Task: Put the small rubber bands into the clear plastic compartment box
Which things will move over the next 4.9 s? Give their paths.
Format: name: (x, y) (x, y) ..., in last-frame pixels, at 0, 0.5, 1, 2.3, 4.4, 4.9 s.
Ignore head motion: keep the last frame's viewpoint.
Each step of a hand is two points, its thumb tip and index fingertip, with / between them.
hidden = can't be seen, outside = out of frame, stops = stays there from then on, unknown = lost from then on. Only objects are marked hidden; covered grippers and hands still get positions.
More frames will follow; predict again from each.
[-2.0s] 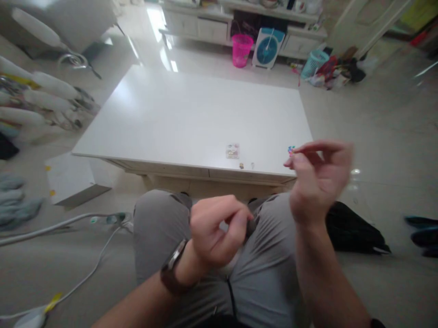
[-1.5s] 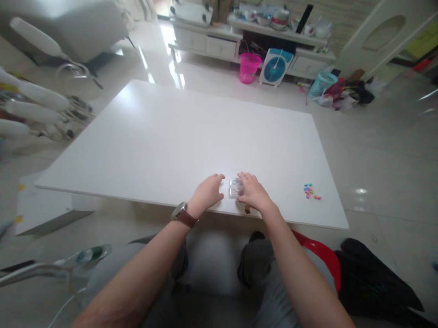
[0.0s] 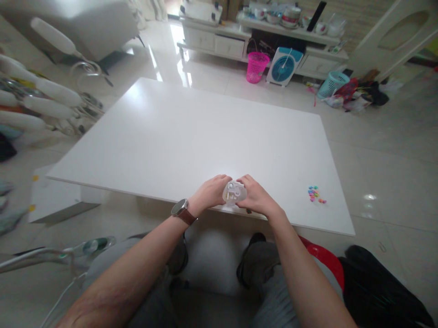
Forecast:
clear plastic compartment box: (231, 193) (229, 190) (228, 179) (227, 174) (242, 180) (242, 180)
clear plastic lid: (237, 190) (269, 192) stops
bunch of small colored rubber bands: (231, 194) (229, 190) (228, 181) (202, 173) stops
left hand: (225, 197)/(231, 186) (224, 198)/(227, 183) (228, 193)/(227, 172) (179, 187)/(184, 179) unknown
right hand: (239, 201)/(235, 186) (270, 203)/(267, 185) (229, 192)/(234, 169) (223, 179)/(229, 157) unknown

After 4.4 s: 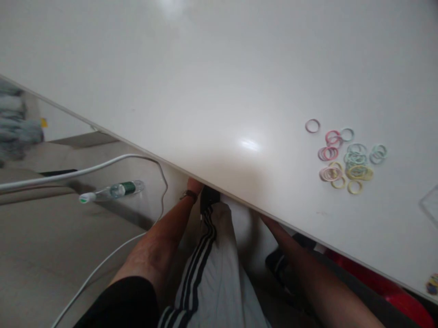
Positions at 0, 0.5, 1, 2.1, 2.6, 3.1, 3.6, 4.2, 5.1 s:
clear plastic compartment box: (431, 210) (431, 210) (431, 210) (431, 210) (431, 210) outside (414, 207) (427, 214) (427, 214)

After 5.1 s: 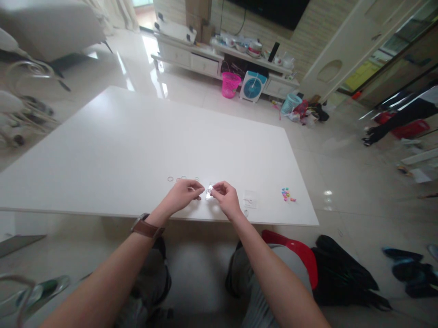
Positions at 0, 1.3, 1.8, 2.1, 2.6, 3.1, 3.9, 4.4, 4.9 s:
left hand: (208, 192)/(204, 194) (196, 211)/(200, 212) (172, 195)/(178, 194) (181, 190)/(180, 197) (200, 187)/(197, 190) (212, 192)/(208, 197) (180, 181)/(179, 183) (176, 189)/(178, 189) (181, 195)/(184, 198)
right hand: (209, 191)/(212, 189) (222, 189)/(221, 187) (221, 191)/(219, 189) (223, 193)/(220, 190) (218, 193)/(217, 190) (209, 191)/(210, 191) (231, 177)/(234, 176) (225, 185)/(226, 187) (225, 186)/(224, 185)

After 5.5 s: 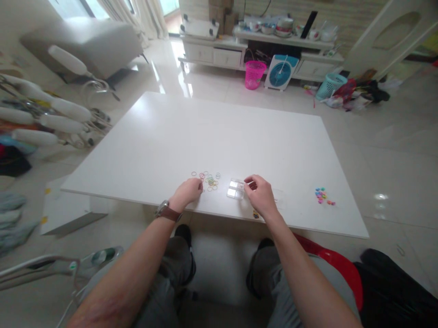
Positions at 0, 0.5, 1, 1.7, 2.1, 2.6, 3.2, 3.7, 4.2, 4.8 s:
left hand: (199, 191)/(200, 193) (220, 191)/(221, 193) (226, 191)/(228, 193) (195, 179)/(196, 174) (200, 182)/(203, 182) (201, 179)/(202, 179) (206, 186)/(212, 185) stops
right hand: (245, 184)/(243, 185) (233, 190)/(233, 190) (232, 189)/(234, 188) (242, 186)/(241, 185) (244, 185)/(243, 185) (238, 196)/(236, 196) stops

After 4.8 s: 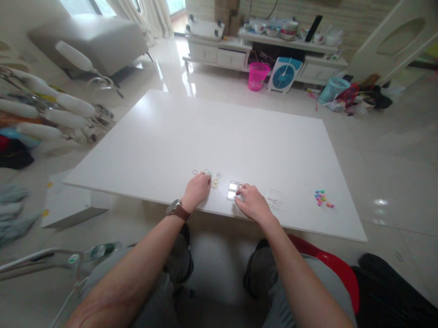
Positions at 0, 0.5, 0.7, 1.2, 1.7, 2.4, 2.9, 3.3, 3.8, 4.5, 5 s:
left hand: (208, 182)/(211, 186) (208, 184)/(208, 187) (208, 184)/(208, 187) (212, 181)/(215, 185) (213, 183)/(216, 186) (210, 188)/(213, 188) (212, 188)/(213, 190) (214, 188)/(213, 192) (213, 181)/(215, 179) (221, 188)/(221, 190) (232, 194)/(234, 194)
right hand: (237, 197)/(235, 197) (236, 197)/(236, 197) (236, 198)/(235, 197) (236, 198)/(236, 196) (236, 199)/(235, 196) (237, 200)/(235, 196) (237, 201)/(235, 197) (237, 201)/(235, 197) (237, 201)/(235, 197) (245, 189)/(245, 190) (234, 195)/(233, 195)

